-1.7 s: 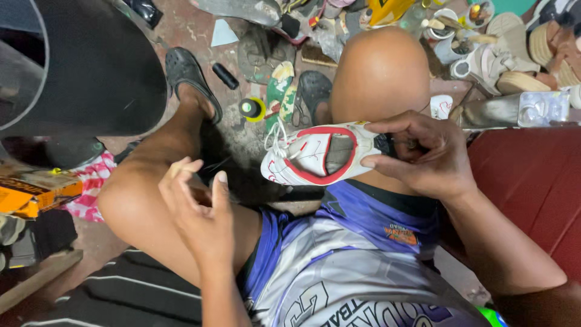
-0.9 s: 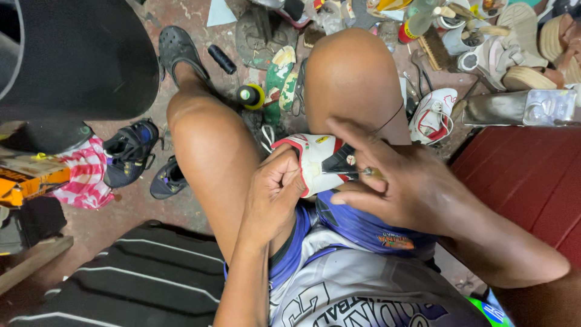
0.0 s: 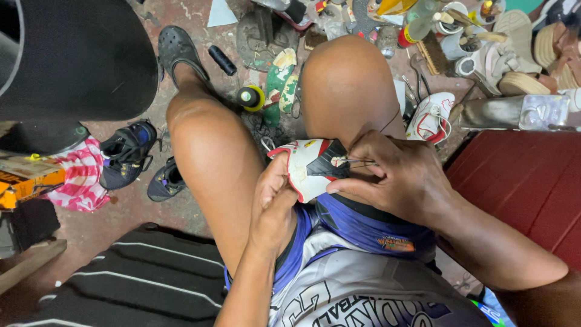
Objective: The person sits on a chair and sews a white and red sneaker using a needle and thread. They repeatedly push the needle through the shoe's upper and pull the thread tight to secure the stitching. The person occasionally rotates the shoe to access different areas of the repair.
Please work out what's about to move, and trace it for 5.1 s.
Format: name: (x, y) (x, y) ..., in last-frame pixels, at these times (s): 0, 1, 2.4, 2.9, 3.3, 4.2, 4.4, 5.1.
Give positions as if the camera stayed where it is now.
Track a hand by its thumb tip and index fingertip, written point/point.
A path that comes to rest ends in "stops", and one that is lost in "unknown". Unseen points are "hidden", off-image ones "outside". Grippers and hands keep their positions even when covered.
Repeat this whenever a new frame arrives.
white and red sneaker: (309, 167) (295, 164) (294, 160) (288, 161) (282, 162) (275, 153) (273, 152) (270, 180)
stitching awl: (361, 162) (368, 158) (310, 181) (311, 180) (317, 182) hidden hidden (322, 177)
black sewing thread: (389, 124) (371, 119) (359, 126) (359, 126) (359, 126) (359, 126) (359, 126) (348, 148)
left hand: (298, 187)/(305, 163) (313, 187)/(276, 202) (288, 172)/(285, 175) (290, 173)/(285, 175) (294, 179)/(289, 174) (293, 163)/(298, 163) (289, 161)/(296, 160) (197, 216)/(190, 196)
right hand: (336, 192)/(361, 155) (338, 169)/(352, 182) (346, 190)/(322, 176) (349, 193)/(320, 173) (363, 213)/(327, 174) (320, 179)/(324, 167) (315, 172)/(318, 160) (335, 185)/(342, 176)

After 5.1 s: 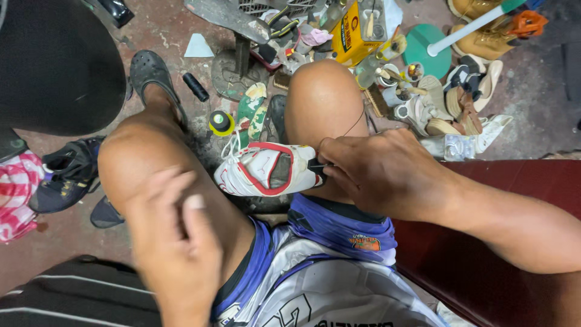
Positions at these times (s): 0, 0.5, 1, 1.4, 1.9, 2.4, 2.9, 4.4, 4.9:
white and red sneaker: (271, 169) (291, 158) (285, 162) (284, 167) (281, 168) (283, 169) (279, 167) (290, 160) (290, 161)
stitching awl: (320, 165) hidden hidden hidden hidden hidden (355, 160) hidden (375, 164)
black sewing thread: (354, 124) (360, 120) (352, 121) (351, 125) (350, 123) (348, 122) (332, 123) (321, 145) (330, 146)
left hand: (200, 198)/(195, 177) (269, 177)/(266, 178) (269, 171)/(282, 170) (289, 181)/(300, 179) (290, 188)/(298, 193) (292, 191)/(296, 197) (262, 189)/(262, 175) (325, 206)/(273, 142) (323, 204)/(265, 135)
right hand: (330, 172)/(337, 164) (333, 172)/(344, 161) (330, 179)/(343, 169) (336, 182)/(329, 167) (359, 202)/(334, 176) (334, 185)/(358, 162) (346, 173)/(375, 150) (349, 147)/(355, 146) (391, 154)/(374, 141)

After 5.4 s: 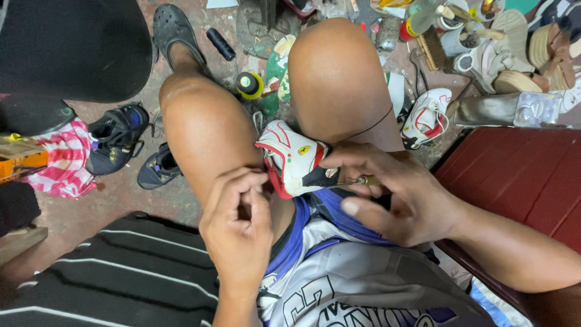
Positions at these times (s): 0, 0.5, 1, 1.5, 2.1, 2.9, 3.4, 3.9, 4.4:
white and red sneaker: (295, 162) (301, 154) (328, 150) (328, 146) (324, 158) (320, 156) (305, 151) (296, 137) (266, 142)
stitching awl: (359, 182) (386, 170) (412, 160) (397, 164) (401, 178) (414, 144) (371, 151) (377, 169) (376, 221)
black sewing thread: (372, 125) (383, 125) (214, 170) (418, 122) (403, 126) (375, 167) (394, 119) (391, 114) (387, 123)
left hand: (262, 188)/(262, 168) (308, 178)/(291, 189) (224, 186)/(204, 207) (338, 169)/(336, 158) (321, 171)/(331, 162) (309, 181)/(323, 155) (316, 176)/(293, 187) (282, 152)/(293, 138) (224, 99)/(247, 111)
right hand: (343, 206)/(325, 163) (326, 191)/(326, 157) (369, 172)/(377, 139) (359, 178)/(365, 145) (374, 203)/(377, 120) (396, 155)/(401, 167) (355, 157)/(368, 170) (355, 185)/(372, 191) (357, 235)/(363, 232)

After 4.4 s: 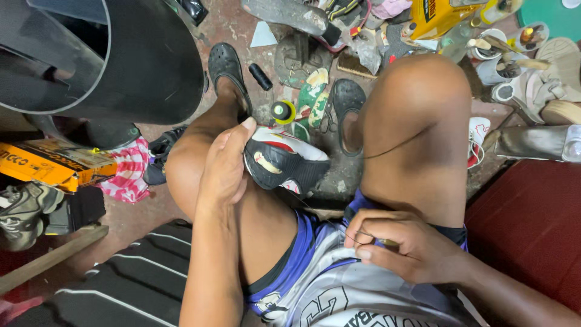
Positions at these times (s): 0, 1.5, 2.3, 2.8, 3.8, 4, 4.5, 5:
white and red sneaker: (283, 160) (310, 204) (303, 207) (297, 206) (312, 205) stops
stitching awl: (381, 241) (336, 173) (341, 211) (339, 221) (340, 171) (337, 175) (335, 155) (340, 170)
left hand: (248, 122)/(268, 132) (277, 127)/(291, 137) (278, 131)/(292, 147) (279, 132)/(296, 148) (279, 127)/(294, 137) (280, 125)/(294, 138) (281, 124)/(297, 139) (278, 122)/(299, 145)
right hand: (361, 252)/(368, 250) (315, 177)/(303, 146) (308, 212)/(299, 197) (305, 222)/(301, 209) (317, 174)/(319, 168) (317, 172)/(321, 167) (322, 165)/(312, 148) (330, 176)/(316, 164)

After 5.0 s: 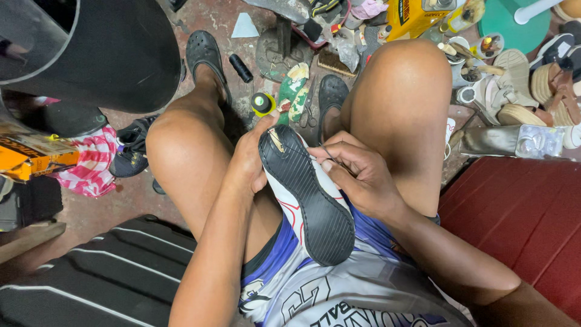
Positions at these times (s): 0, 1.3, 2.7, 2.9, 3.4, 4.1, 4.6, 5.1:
white and red sneaker: (305, 193) (270, 135) (280, 143) (279, 143) (287, 146) (286, 118) (297, 111) (310, 97)
stitching awl: (334, 159) (333, 144) (336, 149) (337, 151) (339, 157) (341, 166) (338, 134) (360, 147)
left hand: (273, 112)/(293, 137) (263, 58)/(271, 79) (274, 67)/(284, 88) (273, 68)/(283, 89) (276, 70)/(285, 89) (267, 71)/(285, 95) (279, 85)/(302, 96) (300, 98)/(303, 119)
right hand: (324, 165)/(311, 153) (320, 153)/(308, 145) (319, 154)/(307, 148) (314, 226)/(299, 228) (307, 258)/(305, 261) (331, 142)/(321, 157) (344, 144)/(332, 136) (348, 142)/(336, 125)

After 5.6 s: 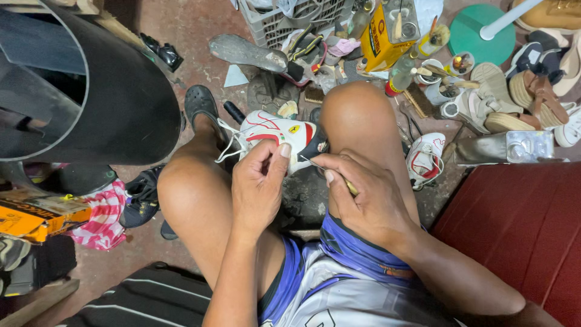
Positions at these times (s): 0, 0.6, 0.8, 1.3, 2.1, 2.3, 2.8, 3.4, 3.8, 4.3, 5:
white and red sneaker: (280, 141) (272, 156) (264, 161) (268, 159) (279, 170) (274, 182) (284, 171) (293, 175) (287, 176) stops
stitching awl: (340, 180) (335, 176) (345, 182) (348, 183) (354, 184) (351, 182) (354, 177) (344, 186) (335, 185) (328, 186) hidden
black sewing thread: hidden (254, 148) (254, 148) (254, 148) (249, 186) (247, 195) (270, 170) (271, 175) (264, 175) (258, 173) (255, 173)
left hand: (286, 148)/(282, 168) (312, 171)/(306, 177) (327, 182)/(321, 183) (335, 181)/(331, 178) (262, 198)/(264, 202) (186, 226)/(179, 222) (310, 203)/(305, 202) (313, 192)/(322, 201) (310, 193)/(319, 191) (314, 196)/(321, 194) (309, 196)/(320, 184)
right hand: (331, 177)/(318, 158) (365, 201)/(351, 175) (373, 206)/(359, 183) (366, 209)/(357, 190) (357, 191)/(363, 182) (360, 188)/(370, 186) (364, 181)/(369, 177) (357, 191)/(356, 186) (347, 193)/(350, 186) (350, 199)/(347, 190) (332, 193)/(361, 179)

